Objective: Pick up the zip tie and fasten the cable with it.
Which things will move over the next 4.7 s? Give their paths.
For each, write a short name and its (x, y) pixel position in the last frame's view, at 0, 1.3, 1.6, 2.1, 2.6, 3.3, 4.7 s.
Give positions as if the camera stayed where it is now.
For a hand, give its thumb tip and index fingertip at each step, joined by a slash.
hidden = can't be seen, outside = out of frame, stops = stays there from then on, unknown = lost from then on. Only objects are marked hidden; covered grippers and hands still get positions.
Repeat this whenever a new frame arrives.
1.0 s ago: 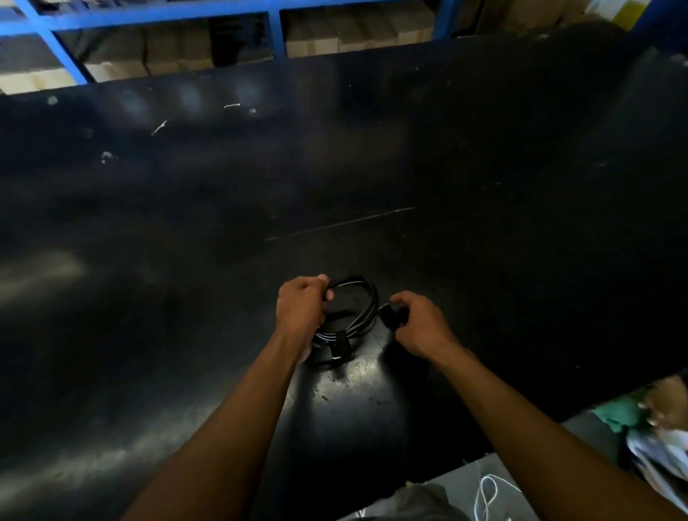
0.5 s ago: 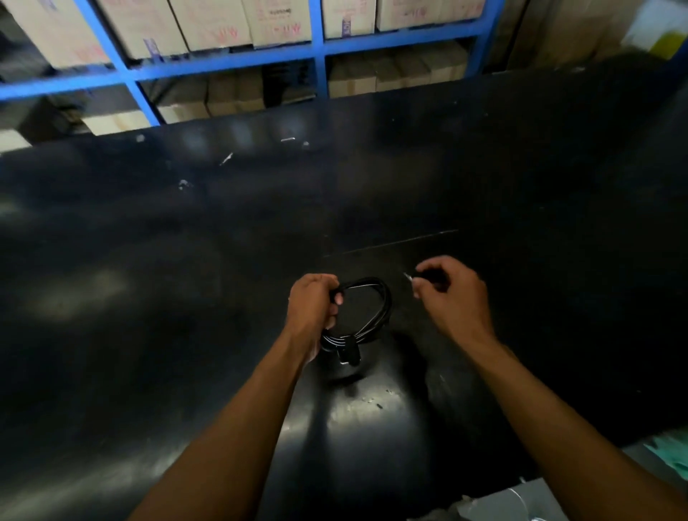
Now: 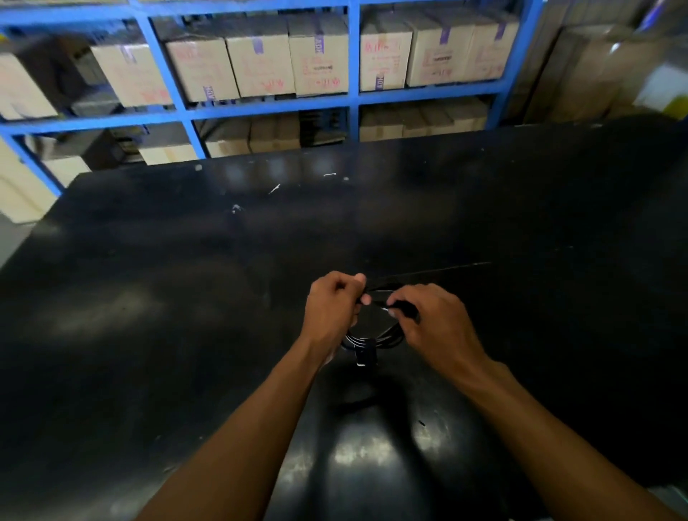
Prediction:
coiled black cable: (372, 321) (380, 323) (382, 327) (388, 327) (388, 331) (354, 332) (279, 259)
black cable tie with metal buckle: (402, 308) (393, 293) (393, 289) (400, 293) (399, 300) (360, 295) (281, 236)
left hand: (359, 274)/(363, 290) (378, 291)/(377, 297) (378, 287)/(382, 294) (386, 289)/(385, 295) (387, 293)/(386, 299) (343, 294)/(344, 299) (254, 265)/(254, 260)
right hand: (392, 314)/(388, 305) (401, 295)/(393, 288) (405, 290)/(398, 283) (403, 296)/(404, 290) (399, 294)/(397, 292) (383, 271)/(369, 297) (301, 252)/(302, 246)

